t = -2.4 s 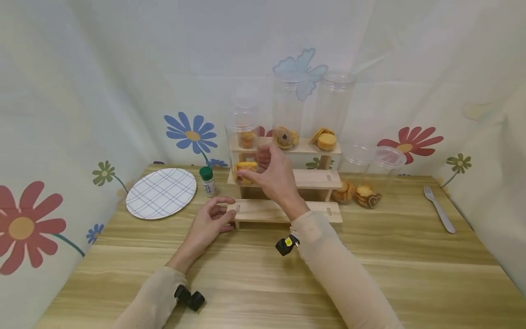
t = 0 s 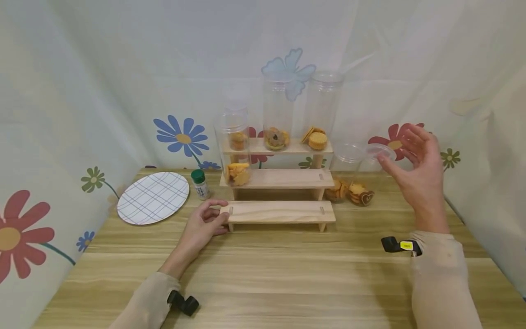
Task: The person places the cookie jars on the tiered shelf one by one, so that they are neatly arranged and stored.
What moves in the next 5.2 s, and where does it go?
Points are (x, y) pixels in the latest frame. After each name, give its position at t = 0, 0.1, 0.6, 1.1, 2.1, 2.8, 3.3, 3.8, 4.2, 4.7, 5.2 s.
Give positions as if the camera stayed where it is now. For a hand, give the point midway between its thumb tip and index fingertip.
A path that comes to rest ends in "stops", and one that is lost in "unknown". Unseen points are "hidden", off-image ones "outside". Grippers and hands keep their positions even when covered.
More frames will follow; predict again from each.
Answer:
clear jar with brown heart cookie: (369, 175) (369, 175) (369, 175) (369, 175) (369, 175) (370, 175) (382, 164) (391, 151) (398, 142) (387, 136) (331, 140)
right hand: (385, 142) (386, 144) (380, 154) (368, 165) (358, 175) (357, 178) (367, 166) (375, 155) (380, 148) (366, 144) (316, 144)

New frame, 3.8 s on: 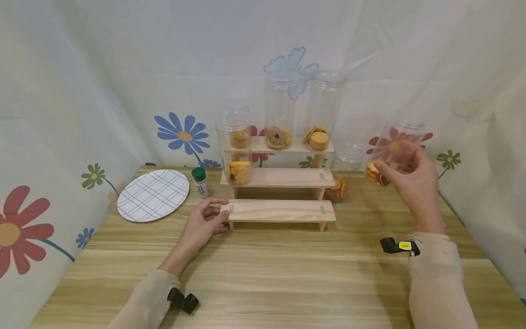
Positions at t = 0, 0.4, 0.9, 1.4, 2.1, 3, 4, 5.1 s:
clear jar with brown heart cookie: (393, 152) (400, 142) (389, 136) (333, 139) (282, 150) (277, 149) stops
right hand: (376, 155) (381, 149) (368, 144) (318, 144) (274, 155) (273, 161) (280, 165) (344, 142)

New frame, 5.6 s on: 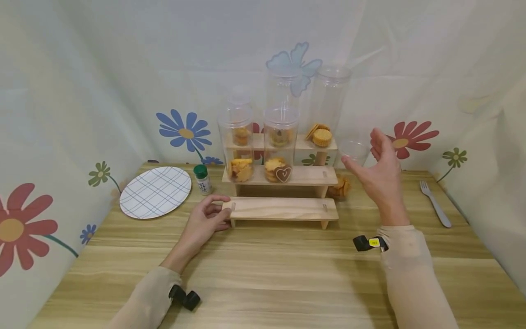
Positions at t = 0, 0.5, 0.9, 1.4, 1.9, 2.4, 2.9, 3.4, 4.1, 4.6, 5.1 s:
clear jar of round golden cookies: (347, 169) (347, 169) (347, 169) (346, 169) (347, 169) (357, 164) (367, 149) (361, 147) (332, 147) (330, 146) (328, 146)
right hand: (352, 143) (346, 153) (339, 160) (339, 163) (338, 163) (347, 157) (357, 145) (349, 141) (324, 141) (323, 145) (322, 150)

